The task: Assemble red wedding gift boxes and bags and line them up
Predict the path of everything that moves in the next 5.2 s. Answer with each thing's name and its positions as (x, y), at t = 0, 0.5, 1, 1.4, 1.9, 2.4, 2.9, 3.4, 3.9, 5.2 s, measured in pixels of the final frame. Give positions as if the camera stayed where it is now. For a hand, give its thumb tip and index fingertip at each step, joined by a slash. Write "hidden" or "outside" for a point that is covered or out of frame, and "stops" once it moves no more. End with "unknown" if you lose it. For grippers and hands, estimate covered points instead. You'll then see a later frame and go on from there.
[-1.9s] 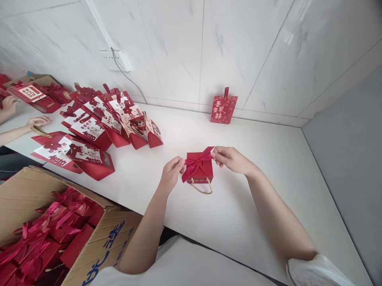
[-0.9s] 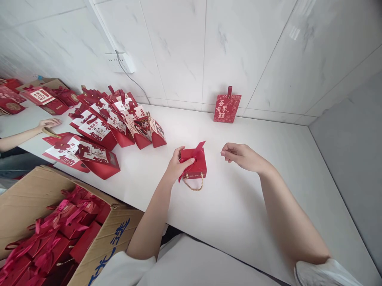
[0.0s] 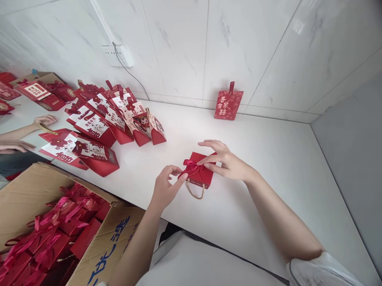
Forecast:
left hand: (185, 173)/(182, 175) (190, 183)/(188, 194) (186, 181)/(185, 191) (189, 166)/(185, 159) (194, 165)/(191, 162) (190, 159)/(187, 167) (191, 169)/(191, 167) (191, 164)/(190, 170) (187, 160)/(185, 168) (201, 159)/(200, 160)
right hand: (208, 164)/(198, 165) (208, 168)/(197, 166) (209, 169)/(198, 167) (212, 163)/(201, 157) (209, 167)/(200, 168) (210, 168)/(200, 168) (215, 158)/(206, 154) (213, 156)/(220, 164) (215, 153)/(221, 162) (200, 202)/(183, 180)

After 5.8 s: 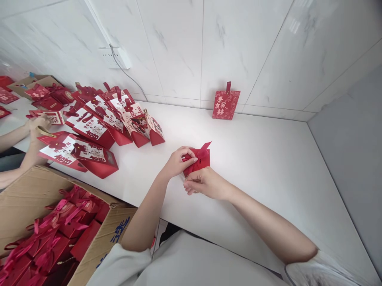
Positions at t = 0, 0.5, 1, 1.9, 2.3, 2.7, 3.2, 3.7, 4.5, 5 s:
left hand: (197, 158)/(196, 160) (195, 157)/(193, 158) (195, 159)/(194, 160) (184, 161)/(181, 169) (185, 157)/(180, 168) (184, 159)/(181, 168) (183, 158)/(180, 168) (182, 157)/(179, 167) (172, 154)/(179, 167) (180, 158)/(179, 169)
right hand: (184, 185)/(190, 193) (196, 184)/(207, 189) (204, 191)/(209, 195) (209, 149)/(213, 161) (207, 150)/(215, 159) (207, 150)/(214, 159) (208, 152)/(216, 159) (208, 152)/(216, 159) (212, 145)/(215, 158) (208, 148)/(211, 157)

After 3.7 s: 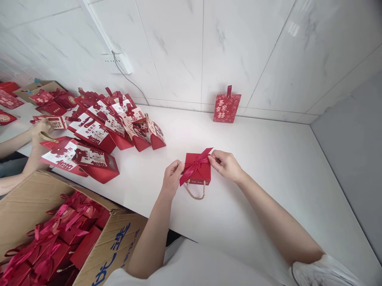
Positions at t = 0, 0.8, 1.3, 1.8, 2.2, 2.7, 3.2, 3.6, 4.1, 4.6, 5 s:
left hand: (184, 162)/(180, 172) (173, 159)/(180, 172) (181, 163)/(180, 174) (196, 195)/(181, 157) (195, 162)/(193, 149) (198, 163)/(195, 154) (187, 153)/(191, 149) (178, 161)/(190, 155) (190, 165)/(192, 157) (191, 190)/(181, 152) (191, 187)/(187, 158)
right hand: (210, 157)/(218, 164) (214, 149)/(217, 163) (210, 153)/(213, 161) (213, 149)/(206, 154) (215, 146)/(208, 144) (216, 153)/(214, 160) (228, 158)/(229, 164) (209, 179)/(217, 187) (206, 177)/(218, 191) (212, 187)/(200, 156) (212, 185)/(199, 156)

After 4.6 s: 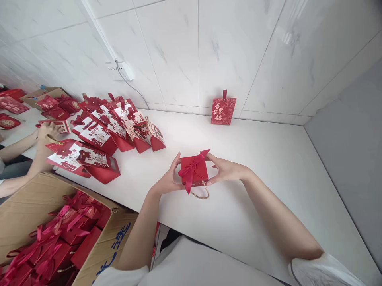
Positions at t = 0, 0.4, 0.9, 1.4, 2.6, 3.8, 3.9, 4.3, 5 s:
red gift box with ribbon bow and gold cord handles: (194, 170) (195, 170) (196, 168) (197, 163) (206, 170) (201, 169) stops
left hand: (189, 189)/(180, 153) (189, 185)/(185, 158) (191, 187)/(184, 154) (197, 180)/(184, 153) (193, 164)/(191, 173) (198, 162)/(200, 162) (198, 162)/(200, 163) (199, 164)/(200, 164) (196, 184)/(192, 153)
right hand: (209, 185)/(197, 156) (209, 183)/(197, 156) (211, 181)/(198, 150) (220, 161)/(212, 147) (215, 155)/(223, 163) (211, 155)/(220, 163) (209, 157)/(217, 164) (209, 160)/(219, 167) (224, 147)/(225, 154)

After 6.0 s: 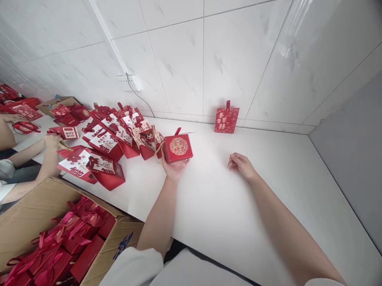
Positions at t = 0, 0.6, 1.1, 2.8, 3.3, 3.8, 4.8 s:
red gift box with ribbon bow and gold cord handles: (177, 148) (216, 160) (212, 155) (192, 143) (193, 144) (196, 145) (213, 160)
left hand: (166, 151)/(178, 145) (211, 169)/(206, 151) (206, 159)/(201, 147) (180, 147)/(190, 150) (179, 147)/(191, 151) (181, 148)/(196, 149) (202, 160)/(199, 165)
right hand: (231, 155)/(231, 161) (233, 153)/(221, 146) (227, 152)/(218, 148) unknown

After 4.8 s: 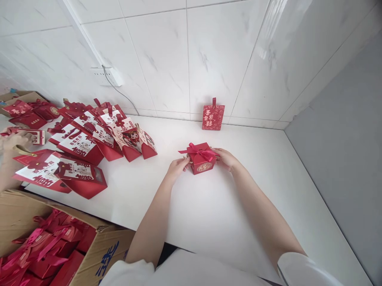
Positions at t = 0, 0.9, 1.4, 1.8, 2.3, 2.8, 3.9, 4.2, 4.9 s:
red gift box with ribbon bow and gold cord handles: (201, 158) (194, 160) (198, 158) (194, 166) (175, 154) (181, 169) (178, 156) (167, 159) (164, 160)
left hand: (190, 159)/(188, 164) (160, 147)/(163, 149) (192, 128)/(195, 138) (193, 150)/(194, 144) (174, 130)/(179, 135) (169, 152)/(180, 147) (171, 160)/(171, 160) (160, 165)/(154, 152) (173, 158)/(163, 144)
right hand: (211, 148)/(208, 151) (228, 145)/(227, 151) (208, 138)/(200, 135) (195, 141)/(192, 149) (214, 142)/(211, 146) (210, 151)/(208, 150) (189, 160)/(186, 150) (194, 162)/(187, 170) (198, 158)/(195, 169)

